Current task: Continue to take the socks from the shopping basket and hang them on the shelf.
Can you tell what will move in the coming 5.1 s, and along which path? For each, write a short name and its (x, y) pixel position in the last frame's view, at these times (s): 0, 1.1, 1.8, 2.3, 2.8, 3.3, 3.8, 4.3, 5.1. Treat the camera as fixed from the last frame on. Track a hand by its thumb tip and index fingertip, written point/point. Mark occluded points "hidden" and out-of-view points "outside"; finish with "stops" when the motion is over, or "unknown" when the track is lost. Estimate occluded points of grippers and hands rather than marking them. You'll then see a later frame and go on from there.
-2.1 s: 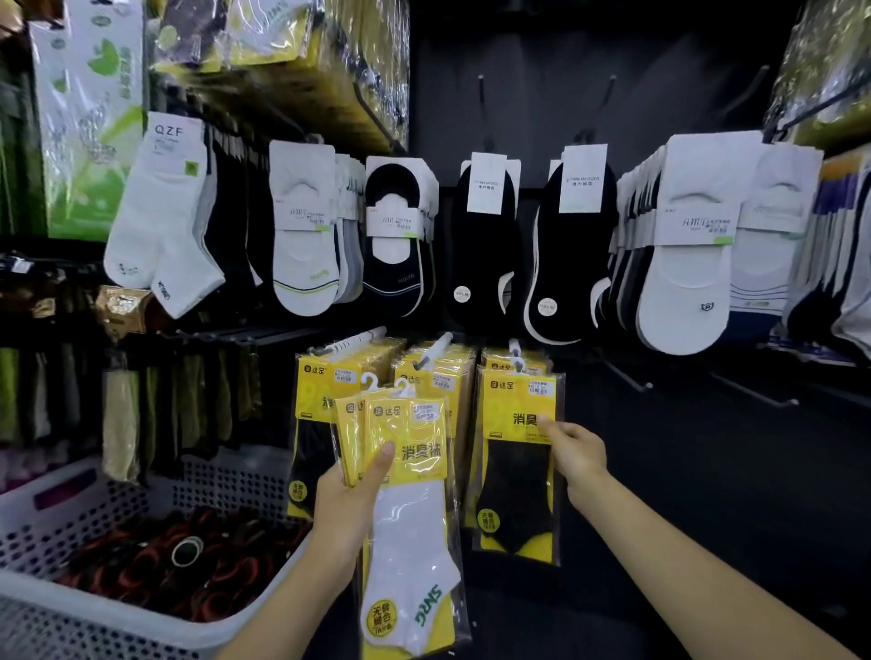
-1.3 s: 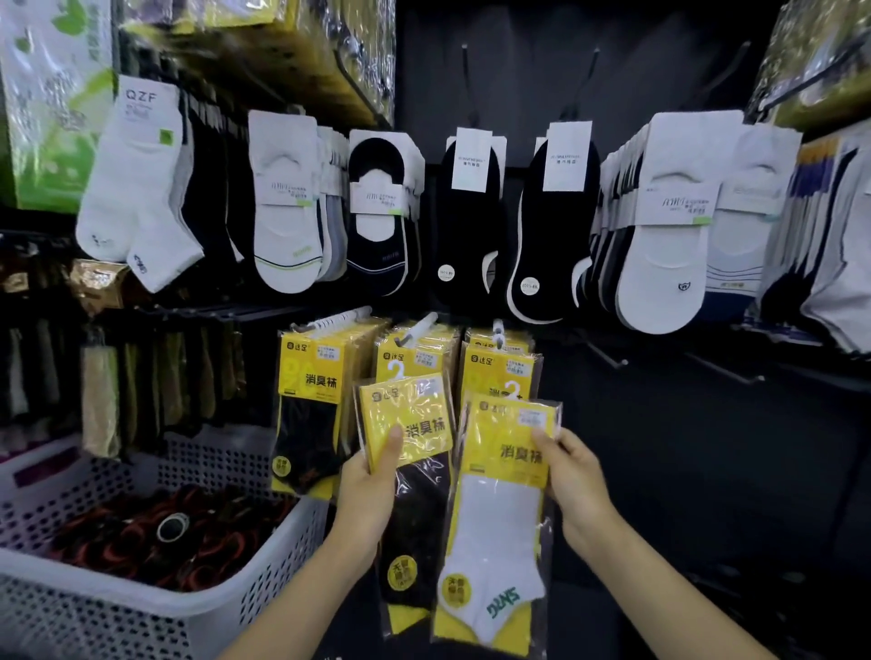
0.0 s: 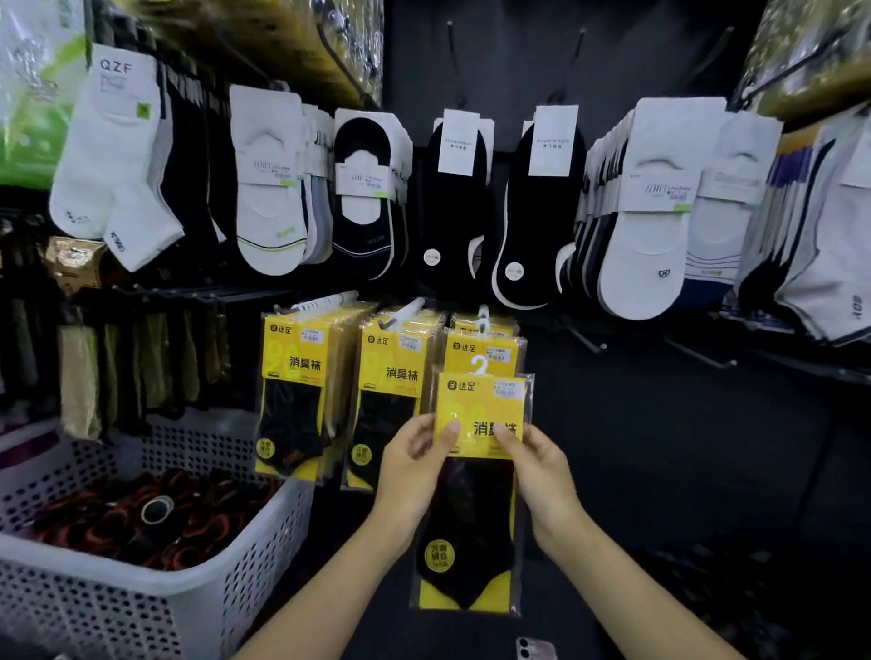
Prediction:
black socks in yellow pack: (474, 493) (475, 378) (455, 490) stops
black socks with olive logo in yellow pack: hidden hidden outside outside outside outside outside outside (502, 499)
white socks in yellow pack: hidden hidden hidden outside outside hidden hidden hidden (353, 500)
left hand: (459, 426)/(454, 416) (472, 386)/(443, 365) outside outside outside outside outside outside (334, 411)/(342, 417)
right hand: (496, 425)/(489, 422) (499, 389)/(495, 403) outside outside outside outside outside outside (536, 409)/(527, 404)

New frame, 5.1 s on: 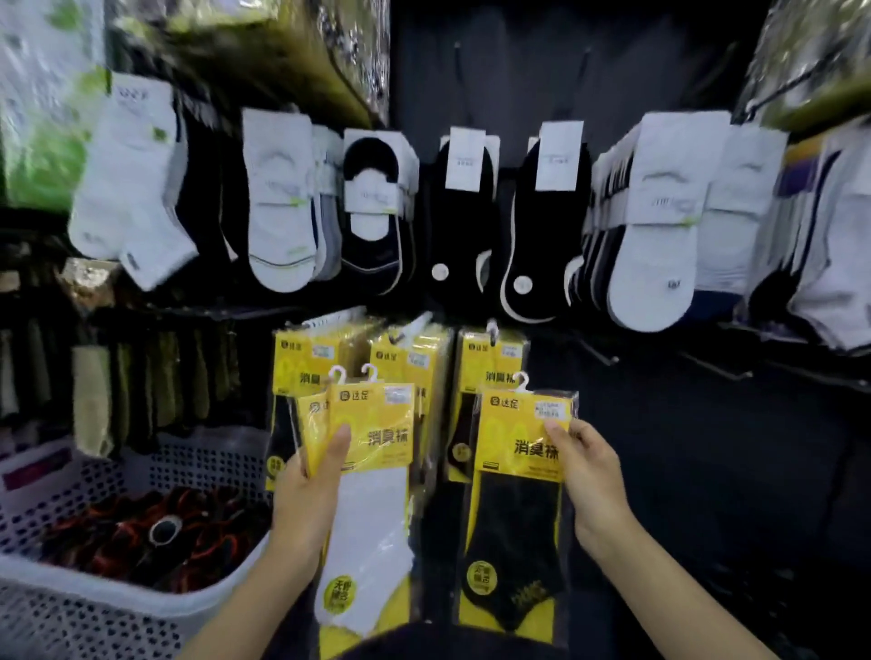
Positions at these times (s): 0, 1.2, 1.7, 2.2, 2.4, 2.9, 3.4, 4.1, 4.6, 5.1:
black socks with olive logo in yellow pack: (517, 514) (495, 373) (495, 373) hidden hidden hidden hidden hidden hidden hidden
white socks in yellow pack: (367, 517) (431, 507) (497, 458) (485, 421) (485, 417) (484, 356) hidden hidden hidden hidden
black socks with olive logo in yellow pack: (310, 422) (383, 411) (378, 489) (387, 498) (406, 504) (499, 481) (489, 444) (488, 414) stops
left hand: (347, 426)/(355, 431) (426, 425)/(419, 421) (363, 399)/(371, 405) (377, 414)/(384, 424) (398, 420)/(408, 424) (461, 423)/(468, 410) (458, 416)/(447, 401) (439, 658)/(444, 641) outside outside
right hand: (549, 421)/(540, 417) (470, 408)/(462, 409) (526, 364)/(518, 363) (529, 389)/(534, 392) (508, 400)/(507, 404) (523, 391)/(513, 391) (503, 367)/(503, 391) (493, 627)/(493, 625) outside outside

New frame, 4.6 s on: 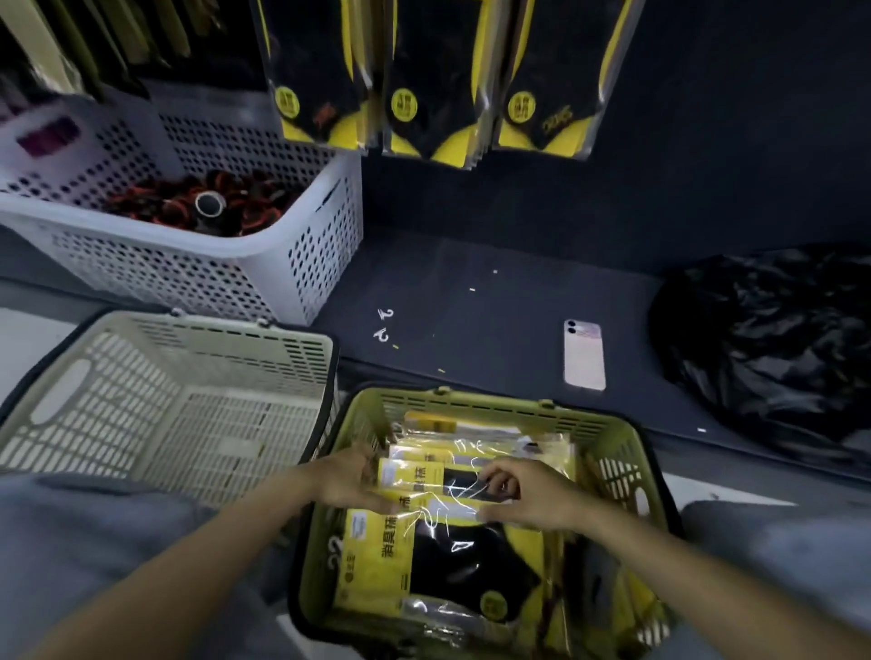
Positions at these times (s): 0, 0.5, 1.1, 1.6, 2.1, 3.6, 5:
plain black socks in yellow pack: (446, 558) (450, 550) (464, 470) (477, 335) (541, 259) outside hidden
white socks with red logo in yellow pack: hidden hidden hidden hidden (480, 172) (513, 124) outside
black socks with red logo in yellow pack: hidden hidden hidden hidden (438, 179) (446, 13) (500, 134)
left hand: (399, 511)/(380, 466) (396, 518)/(382, 489) (410, 427)/(383, 392) (451, 307)/(459, 299) (519, 197)/(499, 180) outside outside
right hand: (475, 517)/(478, 484) (471, 529)/(473, 499) (478, 469)/(500, 456) (503, 359)/(516, 329) (585, 180)/(584, 175) outside outside

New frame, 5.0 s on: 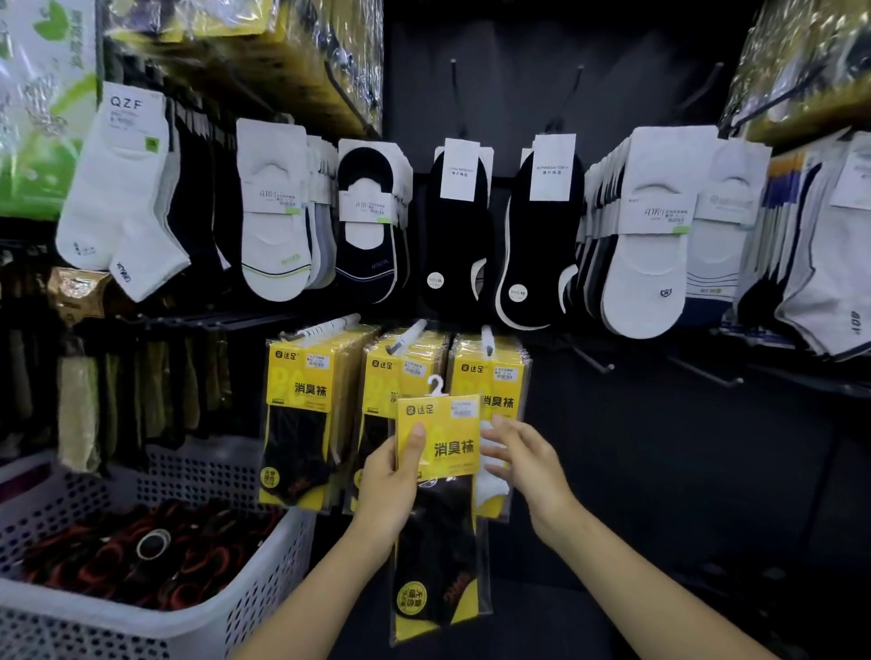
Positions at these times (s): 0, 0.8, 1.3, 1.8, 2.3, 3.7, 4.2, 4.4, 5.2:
black socks with red logo in yellow pack: (438, 514) (483, 467) (487, 437) (490, 400) stops
gray socks with logo in yellow pack: hidden hidden hidden outside outside outside (640, 502) (622, 499) (617, 405)
gray socks in yellow pack: hidden hidden hidden hidden hidden (487, 582) (476, 491) (483, 481) (546, 536)
left hand: (422, 425)/(439, 432) (456, 414)/(444, 395) (461, 435)/(445, 415) outside outside (504, 632)/(489, 613) (455, 437)/(448, 436) (464, 434)/(456, 433) (534, 489)/(514, 471)
right hand: (492, 418)/(484, 423) (507, 387)/(501, 394) (515, 429)/(521, 430) outside outside (585, 576)/(570, 559) (652, 397)/(645, 400) (621, 397)/(613, 399) (567, 460)/(561, 453)

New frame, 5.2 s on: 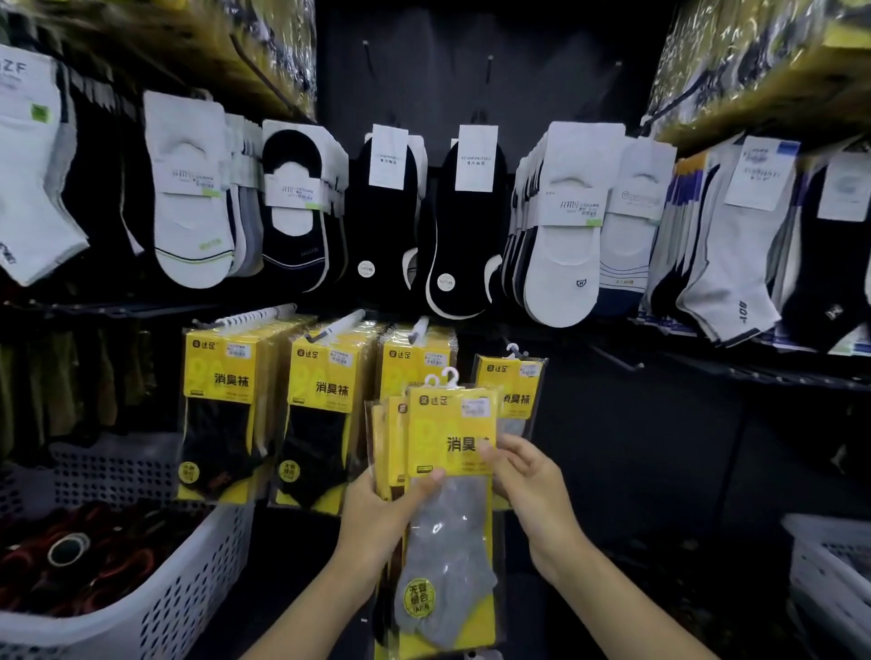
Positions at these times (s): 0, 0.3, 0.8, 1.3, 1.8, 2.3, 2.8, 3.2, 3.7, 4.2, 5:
gray socks in yellow pack: (449, 517) (472, 527) (531, 466) (511, 434) (511, 386) (511, 386) hidden hidden hidden hidden hidden
black socks with red logo in yellow pack: (395, 442) (400, 519) (400, 499) (416, 499) (463, 530) (535, 478) (510, 442) (482, 433) (482, 433) (482, 433) hidden
black socks with small emblem in yellow pack: hidden hidden hidden hidden (410, 432) (394, 508) (405, 507) (447, 526) (549, 497) (517, 458) (486, 383)
white socks with green logo in yellow pack: hidden hidden hidden hidden hidden hidden hidden (404, 422) (408, 501) (409, 493) (525, 480)
left hand: (443, 473)/(429, 456) (416, 451)/(419, 451) (382, 428)/(384, 432) (395, 431)/(398, 434) (440, 449)/(440, 446) (375, 424)/(383, 432) (386, 421)/(393, 430) (441, 442)/(435, 436) (392, 420)/(404, 429) (394, 414)/(396, 424) (505, 425)/(496, 407)
right hand: (475, 443)/(474, 437) (497, 444)/(493, 451) (550, 401)/(546, 401) (542, 413)/(556, 419) (487, 442)/(487, 437) (563, 402)/(557, 407) (537, 398)/(551, 406) (490, 436)/(485, 434) (576, 406)/(572, 406) (536, 385)/(537, 389) (558, 400)/(553, 400)

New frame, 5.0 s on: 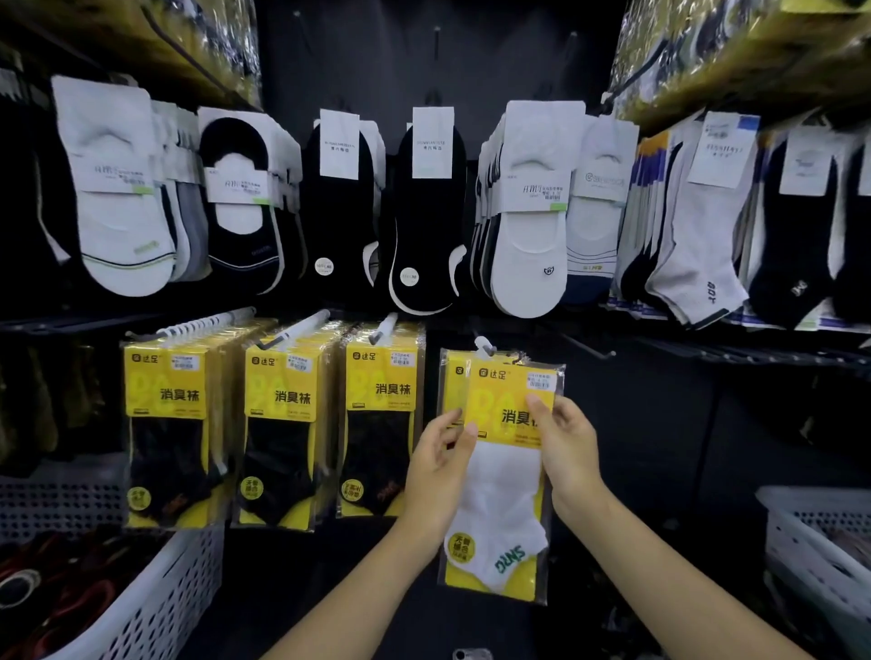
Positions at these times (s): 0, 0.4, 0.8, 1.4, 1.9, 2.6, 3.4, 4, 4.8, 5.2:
white socks with green logo in yellow pack: (501, 479) (481, 448) (474, 405) (471, 390) (458, 386) stops
plain black socks in yellow pack: hidden hidden hidden hidden outside outside outside outside (515, 475) (481, 449)
white socks with green logo in yellow pack: hidden hidden hidden hidden hidden hidden hidden outside (347, 517) (366, 509)
left hand: (476, 425)/(467, 406) (468, 436)/(436, 403) (471, 397)/(436, 375) (474, 440)/(442, 420) outside outside outside (422, 644)/(404, 622) (314, 428)/(335, 457) (333, 422)/(358, 444)
right hand: (530, 394)/(525, 394) (500, 382)/(496, 399) (492, 392)/(487, 412) (499, 430)/(509, 424) outside outside outside (457, 638)/(456, 628) (530, 410)/(520, 416) (506, 412)/(506, 418)

